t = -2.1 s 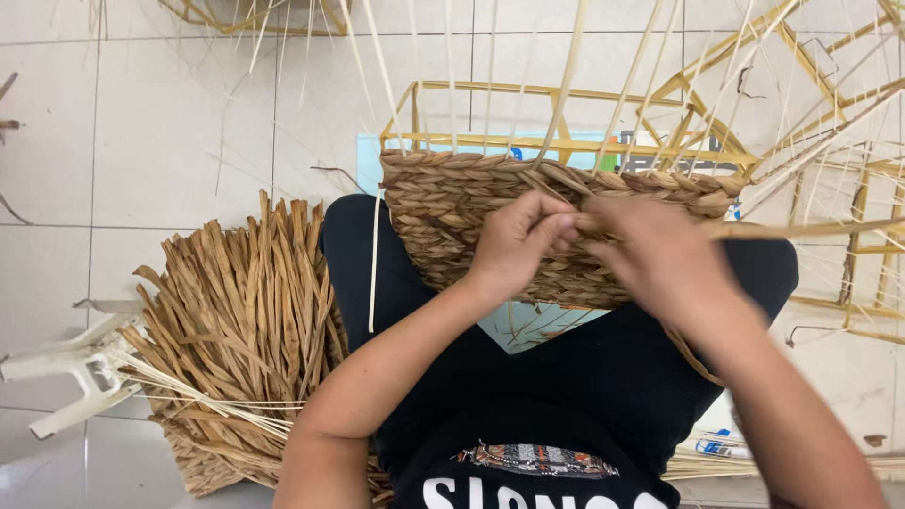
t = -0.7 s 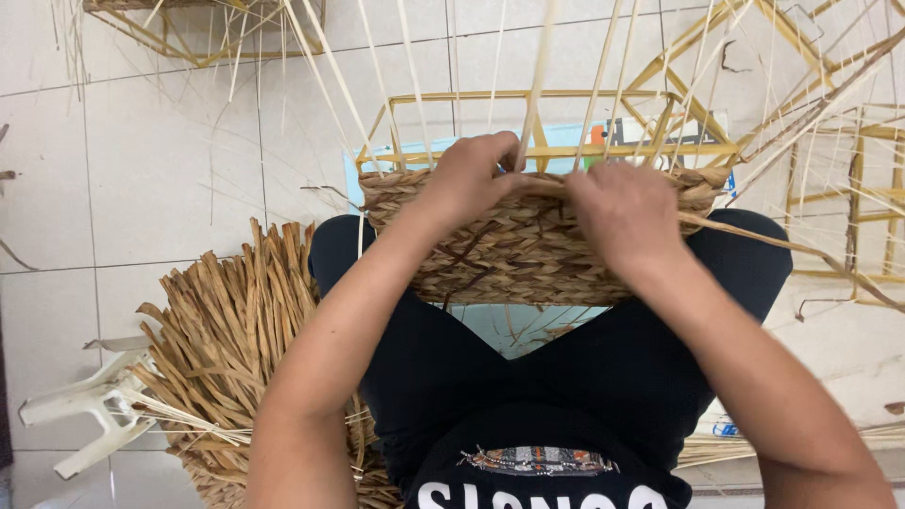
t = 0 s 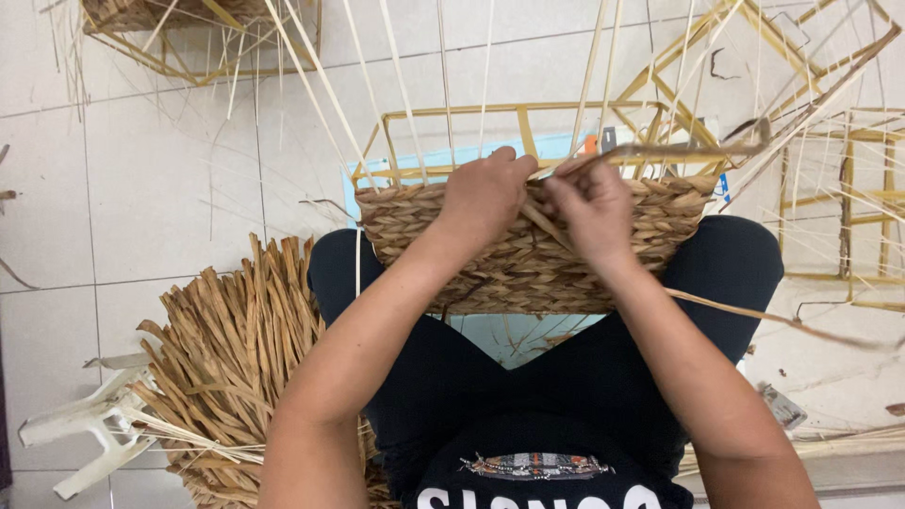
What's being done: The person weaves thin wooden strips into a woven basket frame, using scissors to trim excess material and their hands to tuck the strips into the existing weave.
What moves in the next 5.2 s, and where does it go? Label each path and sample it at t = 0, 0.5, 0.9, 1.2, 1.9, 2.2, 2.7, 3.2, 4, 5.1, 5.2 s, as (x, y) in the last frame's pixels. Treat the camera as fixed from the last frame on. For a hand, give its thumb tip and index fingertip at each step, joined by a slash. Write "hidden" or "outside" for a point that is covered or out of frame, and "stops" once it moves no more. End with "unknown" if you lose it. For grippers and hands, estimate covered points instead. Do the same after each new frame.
long tan fiber strip: (679, 294) (694, 304) (623, 276) (626, 288) (634, 289) (634, 289) (634, 289) (634, 289) (634, 289) (600, 260) (598, 258)
brown fiber strip: (658, 151) (712, 295) (720, 256) (605, 284) (450, 152) (510, 168) (586, 141) (654, 124) (641, 110) (709, 338) (740, 233)
left hand: (520, 180)/(526, 174) (513, 179)/(512, 173) (505, 170)/(513, 162) (510, 189)/(519, 154) (509, 179)/(507, 168) (479, 184)/(483, 140) (534, 158)/(546, 149) (549, 161)/(553, 163) (536, 183)/(546, 155) (577, 209)/(593, 186) (519, 180)/(531, 162)
right hand: (555, 182)/(560, 174) (552, 170)/(560, 165) (561, 157)/(553, 144) (534, 174)/(525, 171) (543, 173)/(540, 165) (588, 155)/(576, 152) (574, 156)/(587, 158) (667, 109)/(670, 83) (683, 136)/(713, 104) (572, 223)/(571, 172) (585, 194)/(570, 189)

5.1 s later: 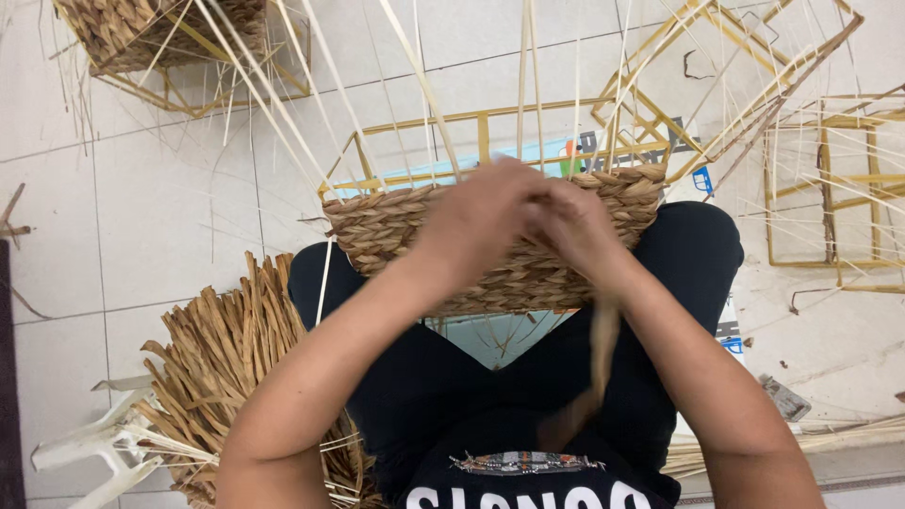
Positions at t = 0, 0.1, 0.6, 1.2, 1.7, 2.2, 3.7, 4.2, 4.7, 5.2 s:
long tan fiber strip: (568, 264) (565, 262) (599, 255) (706, 231) (630, 244) (633, 244) (612, 264) (630, 263) (635, 194) (573, 214)
brown fiber strip: (604, 339) (658, 234) (687, 178) (645, 179) (676, 220) (700, 257) (643, 212) (642, 181) (672, 119) (685, 176)
left hand: (526, 218)/(538, 195) (475, 192)/(485, 175) (509, 200)/(513, 192) (498, 196)/(505, 188) (509, 188)/(513, 186) (507, 200)/(510, 192) (528, 185)/(519, 179) (535, 182)/(537, 181) (547, 188)/(540, 184) (542, 192)/(538, 183)
right hand: (527, 231)/(523, 182) (543, 201)/(531, 197) (646, 172)/(604, 185) (595, 201)/(594, 191) (567, 208)/(560, 198) (543, 184)/(528, 155) (587, 204)/(599, 206) (563, 239)/(574, 215) (574, 208)/(574, 200) (578, 172)/(568, 184)

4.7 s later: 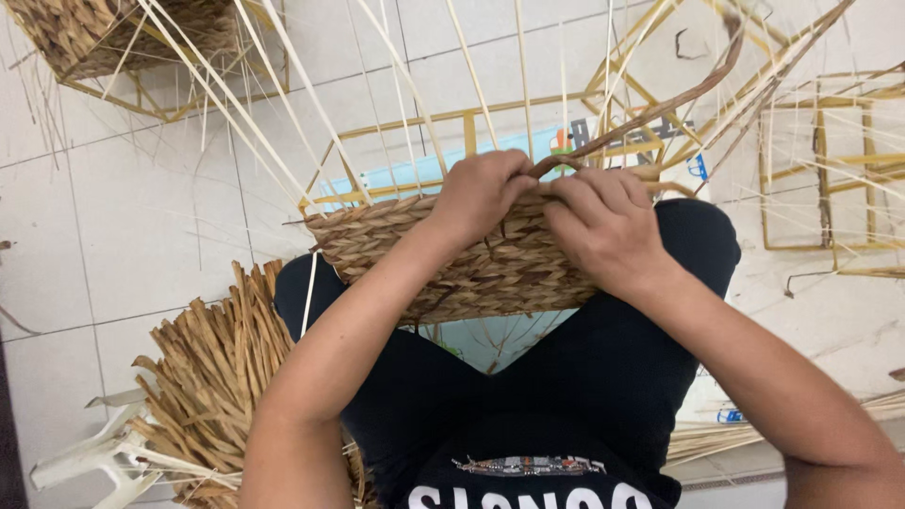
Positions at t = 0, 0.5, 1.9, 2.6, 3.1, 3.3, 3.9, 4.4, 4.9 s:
woven basket on yellow frame: (481, 229) (479, 226) (486, 210) (467, 221) stops
long tan fiber strip: (622, 191) (560, 212) (557, 284) (511, 268) stops
brown fiber strip: (658, 110) (673, 170) (570, 308) (562, 283) stops
long tan fiber strip: hidden hidden hidden hidden (196, 297) (136, 288) (419, 282) (610, 251) (582, 250)
left hand: (534, 184)/(526, 179) (529, 188)/(524, 179) (534, 148)/(530, 149) (261, 352)/(258, 348) (216, 316)/(209, 320) (96, 306)/(98, 300) (254, 307)/(251, 283) (472, 266)/(463, 255) (524, 247)/(528, 238)
right hand: (561, 206)/(560, 197) (565, 166)/(556, 178) (718, 339)/(704, 300) (613, 348)/(596, 295) (534, 360)/(517, 311) (457, 341)/(439, 319) (582, 285)/(571, 260) (638, 295)/(648, 230) (575, 254)/(577, 245)

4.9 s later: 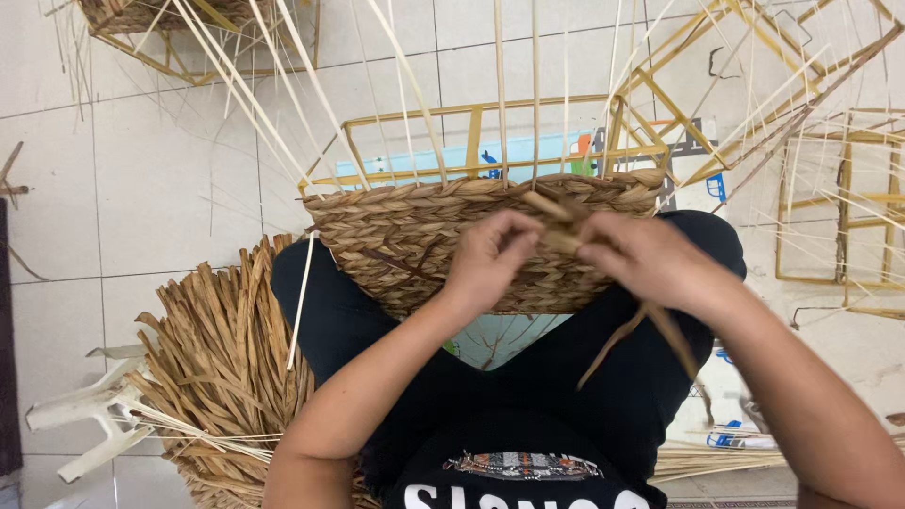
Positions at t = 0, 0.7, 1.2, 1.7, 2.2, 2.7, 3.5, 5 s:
long tan fiber strip: (658, 314) (703, 226) (709, 219) hidden hidden hidden hidden hidden
brown fiber strip: (633, 322) (722, 214) hidden hidden hidden hidden hidden hidden
long tan fiber strip: (594, 249) (741, 247) (754, 241) (726, 188) (740, 140) (754, 143) (662, 273) (759, 166)
left hand: (536, 237)/(542, 230) (543, 214)/(544, 208) (558, 169)/(551, 161) (569, 189)/(578, 177) (574, 179)/(568, 171) (577, 173)/(576, 162) (588, 165)/(580, 165) (585, 181)/(600, 169)
right hand: (587, 251)/(589, 243) (562, 200)/(569, 173) (573, 197)/(583, 190) (623, 183)/(647, 172) (600, 188)/(602, 182) (632, 180)/(603, 188) (640, 205)/(639, 196) (669, 162)/(695, 160)

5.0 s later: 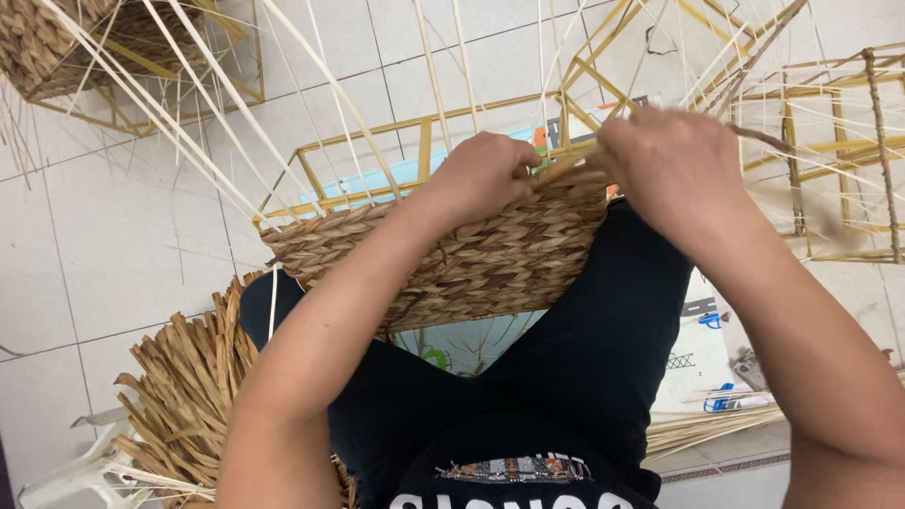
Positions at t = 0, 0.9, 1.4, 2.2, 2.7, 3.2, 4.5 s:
long tan fiber strip: (679, 148) (621, 117) (618, 125) (633, 129) (697, 127) (708, 173) (703, 212)
left hand: (524, 187)/(536, 172) (528, 173)/(530, 166) (526, 174)/(529, 165) (533, 194)/(529, 179) (540, 173)/(537, 160) (538, 173)/(539, 170) (558, 182)/(547, 178)
right hand: (594, 159)/(618, 153) (571, 296)/(574, 284) (542, 252)/(553, 236) (553, 171)/(542, 153) (609, 190)/(579, 191) (584, 169)/(579, 152) (570, 187)/(565, 173)

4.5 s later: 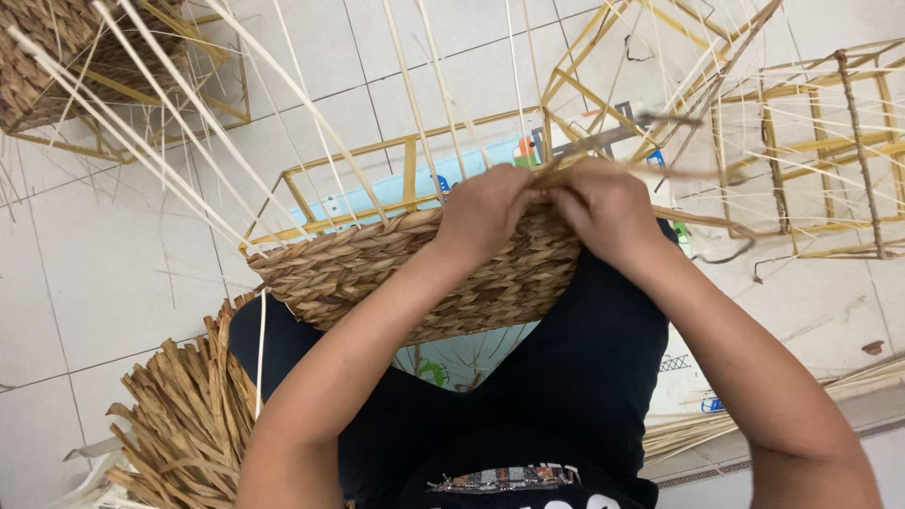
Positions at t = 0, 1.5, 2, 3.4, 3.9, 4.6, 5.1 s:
long tan fiber strip: (679, 216) (737, 239) (752, 186) (667, 262) (665, 215) (756, 80) (773, 116)
left hand: (537, 192)/(527, 189) (556, 199)/(553, 200) (554, 193)/(551, 182) (559, 167)/(554, 166) (563, 159)/(565, 154) (578, 169)/(567, 166) (579, 175)/(565, 166)
right hand: (548, 197)/(543, 184) (591, 186)/(606, 188) (611, 186)/(628, 181) (600, 175)/(617, 177) (591, 203)/(610, 194) (581, 228)/(590, 225) (603, 148)/(593, 152)

